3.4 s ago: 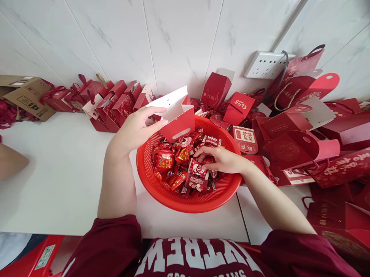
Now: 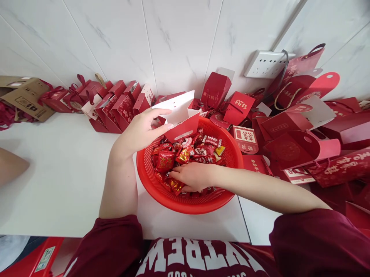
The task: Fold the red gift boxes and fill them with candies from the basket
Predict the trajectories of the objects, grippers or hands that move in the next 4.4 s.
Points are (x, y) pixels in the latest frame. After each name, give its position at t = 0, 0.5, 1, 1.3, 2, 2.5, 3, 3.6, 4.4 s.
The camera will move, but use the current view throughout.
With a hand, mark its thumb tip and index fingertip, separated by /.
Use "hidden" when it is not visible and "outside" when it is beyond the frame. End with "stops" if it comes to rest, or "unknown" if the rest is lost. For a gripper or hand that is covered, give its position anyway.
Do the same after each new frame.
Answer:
red gift box with window and white lining: (180, 119) (181, 120) (179, 115) (184, 115) (185, 117) (190, 122) (186, 130) (182, 136) (194, 137)
large red snack packet with gold lettering: (164, 160) (170, 154) (178, 146) (204, 133) (222, 110) (247, 95) (221, 135) (209, 140) hidden
left hand: (172, 126)/(174, 114) (172, 126)/(174, 114) (172, 124)/(174, 114) (174, 115)/(179, 109) (179, 121)/(181, 111) (186, 131)/(181, 132) (193, 145)/(193, 130) (200, 146)/(199, 139) (184, 131)/(188, 119)
right hand: (181, 192)/(173, 178) (158, 160)/(158, 163) (180, 153)/(183, 149) (211, 141)/(208, 140) (220, 120)/(223, 108) (250, 104)/(257, 92) (237, 121)/(245, 125) (223, 128)/(227, 124) unknown

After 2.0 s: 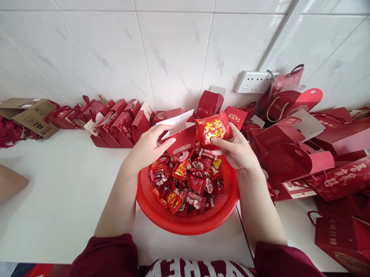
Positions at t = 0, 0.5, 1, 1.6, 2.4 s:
red gift box with window and white lining: (180, 135) (184, 140) (181, 147) (176, 154) (187, 156)
large red snack packet with gold lettering: (213, 129) (236, 115) (209, 155) (200, 159) hidden
left hand: (174, 139)/(176, 129) (180, 149)/(176, 149) (187, 162)/(187, 147) (193, 164)/(193, 156) (177, 151)/(181, 138)
right hand: (212, 138)/(215, 125) (239, 122)/(245, 111) (224, 142)/(231, 146) (213, 147)/(217, 143) unknown

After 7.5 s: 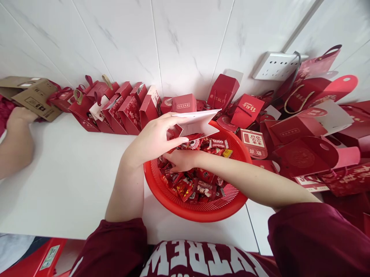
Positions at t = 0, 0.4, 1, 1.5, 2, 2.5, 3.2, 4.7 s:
red gift box with window and white lining: (194, 125) (195, 126) (192, 123) (192, 119) (195, 122) (200, 128) (197, 127) (188, 137)
dark red candy with white label: hidden hidden hidden (242, 128) (237, 113) (243, 113) (236, 111) hidden
left hand: (187, 138)/(195, 121) (187, 139)/(194, 121) (185, 137)/(189, 120) (184, 131)/(186, 113) (189, 129)/(189, 115) (194, 140)/(200, 124) (189, 137)/(191, 122) (189, 151)/(196, 137)
right hand: (171, 172)/(168, 166) (174, 174)/(167, 161) (179, 166)/(174, 166) (244, 127)/(245, 127) (243, 116)/(242, 114) (236, 119)/(245, 97) (241, 116)/(240, 107) (205, 143)/(187, 144)

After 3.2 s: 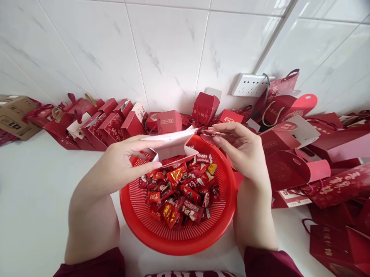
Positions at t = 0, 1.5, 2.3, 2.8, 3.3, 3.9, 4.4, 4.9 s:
red gift box with window and white lining: (172, 150) (165, 160) (166, 153) (164, 149) (164, 156) (166, 149) stops
left hand: (163, 161)/(167, 144) (165, 175)/(175, 159) (173, 169)/(181, 151) (166, 168)/(176, 151) (159, 163)/(165, 151) (159, 151)/(163, 142) (160, 150)/(165, 143) (161, 152)/(162, 154)
right hand: (215, 138)/(213, 129) (180, 167)/(163, 168) (174, 157)/(176, 157) unknown

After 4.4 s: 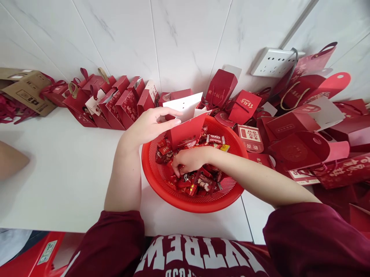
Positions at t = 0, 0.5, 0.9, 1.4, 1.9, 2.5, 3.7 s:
red gift box with window and white lining: (186, 122) (185, 122) (190, 124) (193, 132) (194, 126) (185, 116) (201, 158)
small orange-red candy: hidden hidden (222, 133) (225, 127) (236, 149) hidden hidden
left hand: (180, 121)/(184, 116) (182, 123)/(181, 127) (184, 133)/(184, 130) (192, 145)/(199, 132) (186, 140)/(193, 122) (175, 116)/(175, 91) (197, 127)/(201, 119)
right hand: (183, 171)/(179, 178) (201, 157)/(199, 162) (221, 124)/(223, 125) (237, 140)/(243, 134) (233, 166)/(225, 148) (217, 135)/(211, 125) (220, 131)/(210, 123)

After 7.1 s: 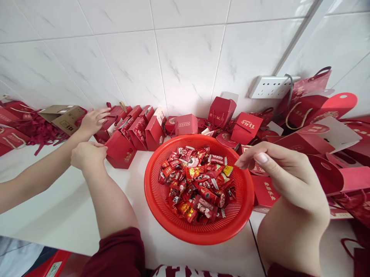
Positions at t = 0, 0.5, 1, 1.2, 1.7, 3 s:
small red gift box with cream label: (247, 152) (247, 152) (247, 152) (247, 152) (257, 149) (214, 155)
right hand: (253, 156)/(241, 166) (246, 158)/(241, 167) (262, 139)/(257, 140) (275, 139)/(266, 138) (245, 152)/(243, 159) (230, 145)/(227, 146)

